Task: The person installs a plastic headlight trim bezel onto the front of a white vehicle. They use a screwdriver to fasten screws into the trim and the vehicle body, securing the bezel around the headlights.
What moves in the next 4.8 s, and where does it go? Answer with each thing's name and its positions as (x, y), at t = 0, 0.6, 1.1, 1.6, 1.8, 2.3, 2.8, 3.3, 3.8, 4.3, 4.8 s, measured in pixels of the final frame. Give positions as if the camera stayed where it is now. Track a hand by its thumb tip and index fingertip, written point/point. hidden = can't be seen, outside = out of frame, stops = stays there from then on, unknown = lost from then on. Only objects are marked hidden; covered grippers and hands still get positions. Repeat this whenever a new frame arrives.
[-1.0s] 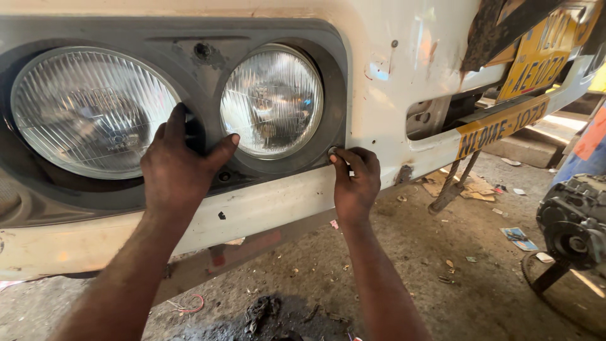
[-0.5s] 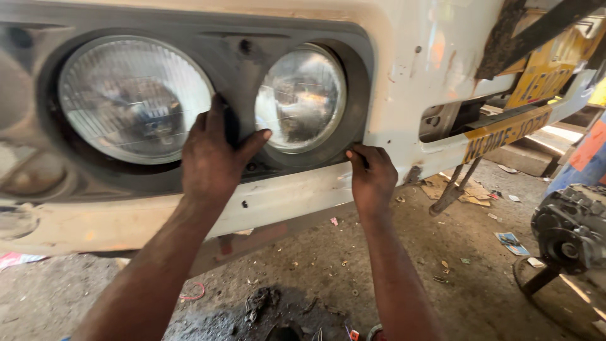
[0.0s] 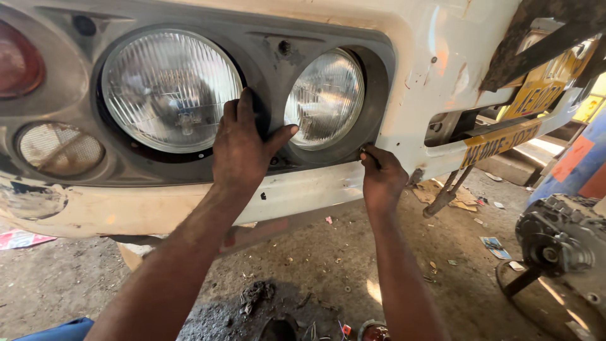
grey plastic headlight bezel: (267, 99) (272, 100) (271, 98) (274, 98) (273, 97) (272, 97) (268, 97) (268, 98) (259, 97) (250, 98) (242, 97)
small metal screw: (363, 150) (365, 148) (367, 145) (370, 143) (370, 144) (367, 146) (364, 146) (365, 146) (356, 149) (353, 147) (347, 149)
left hand: (296, 132)/(244, 91) (297, 132)/(246, 89) (297, 131)/(246, 89) (300, 131)/(249, 90) (300, 130)/(249, 90) (301, 130)/(248, 89) (296, 129)/(245, 90) (295, 126)/(245, 90) (283, 124)/(236, 86) (274, 122)/(231, 87) (269, 123)/(226, 89)
right hand: (364, 153)/(369, 146) (367, 148)/(372, 146) (367, 144)/(368, 152) (372, 140)/(368, 153) (370, 144)/(370, 145) (368, 149)/(371, 146) (365, 147)/(370, 144) (364, 149)/(367, 148) (356, 151)/(361, 148) (353, 152)/(357, 147) (348, 152)/(352, 148)

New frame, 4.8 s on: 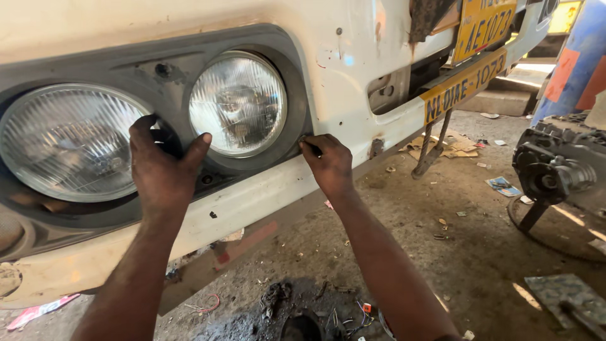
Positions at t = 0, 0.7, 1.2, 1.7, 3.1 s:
left hand: (209, 139)/(154, 120) (208, 139)/(155, 120) (204, 135)/(152, 119) (204, 134)/(155, 118) (194, 126)/(144, 112)

